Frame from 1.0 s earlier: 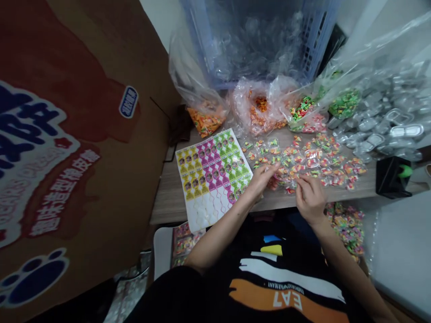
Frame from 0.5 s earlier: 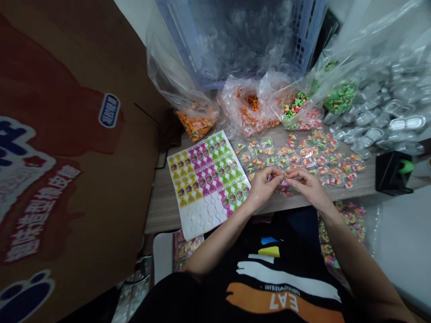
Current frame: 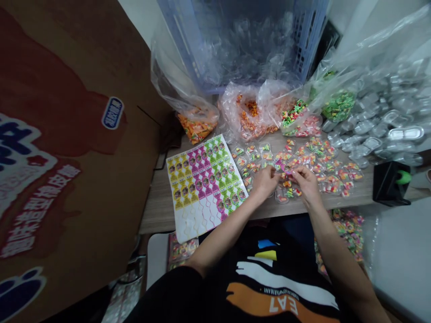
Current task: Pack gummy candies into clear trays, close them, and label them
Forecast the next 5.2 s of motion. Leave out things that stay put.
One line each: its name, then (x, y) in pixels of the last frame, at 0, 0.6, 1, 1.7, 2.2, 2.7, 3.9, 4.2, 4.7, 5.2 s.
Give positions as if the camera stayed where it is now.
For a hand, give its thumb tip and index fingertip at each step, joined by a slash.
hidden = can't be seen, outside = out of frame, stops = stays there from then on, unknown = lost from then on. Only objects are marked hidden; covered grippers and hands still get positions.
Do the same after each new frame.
pink bow-shaped sticker label: (284, 170) (282, 174) (278, 180) (275, 180) (269, 178) (267, 177) (265, 196) (266, 203) (266, 207) (270, 209)
small clear tray of gummy candies: hidden hidden hidden hidden hidden hidden (266, 195) (266, 202) (267, 205) (270, 206)
left hand: (279, 175)/(278, 174) (283, 175)/(278, 177) (282, 179)/(274, 183) (279, 182)/(272, 183) (272, 173)/(267, 180) (267, 170)/(262, 179) (269, 194)/(265, 198) (267, 198)/(265, 197) (267, 198)/(265, 197) (270, 199)/(268, 200)
right hand: (290, 171)/(293, 173) (291, 178)/(292, 180) (285, 181)/(286, 184) (282, 179)/(285, 184) (276, 178)/(277, 183) (283, 177)/(281, 178) (269, 193)/(263, 187) (273, 203)/(263, 197) (274, 214)/(265, 199) (275, 224)/(265, 205)

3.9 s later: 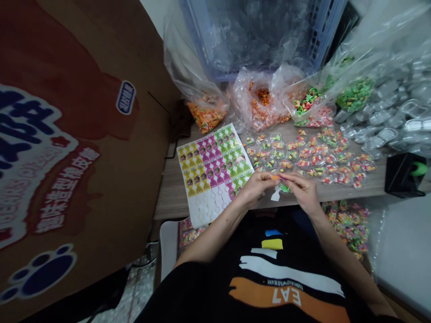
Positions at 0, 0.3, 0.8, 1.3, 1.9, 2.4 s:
pink bow-shaped sticker label: (279, 183) (280, 191) (279, 194) (281, 197) (286, 196) (282, 189)
small clear tray of gummy candies: (279, 182) (280, 190) (280, 193) (282, 194) (286, 196) (283, 190)
left hand: (284, 181)/(279, 185) (280, 185)/(278, 185) (280, 186)/(278, 185) (281, 187)/(279, 189) (287, 189)/(283, 190) (285, 186)/(281, 192)
right hand: (283, 180)/(277, 174) (285, 191)/(276, 184) (287, 201)/(278, 187) (286, 212)/(278, 193) (282, 200)/(283, 193) (287, 196)/(286, 200)

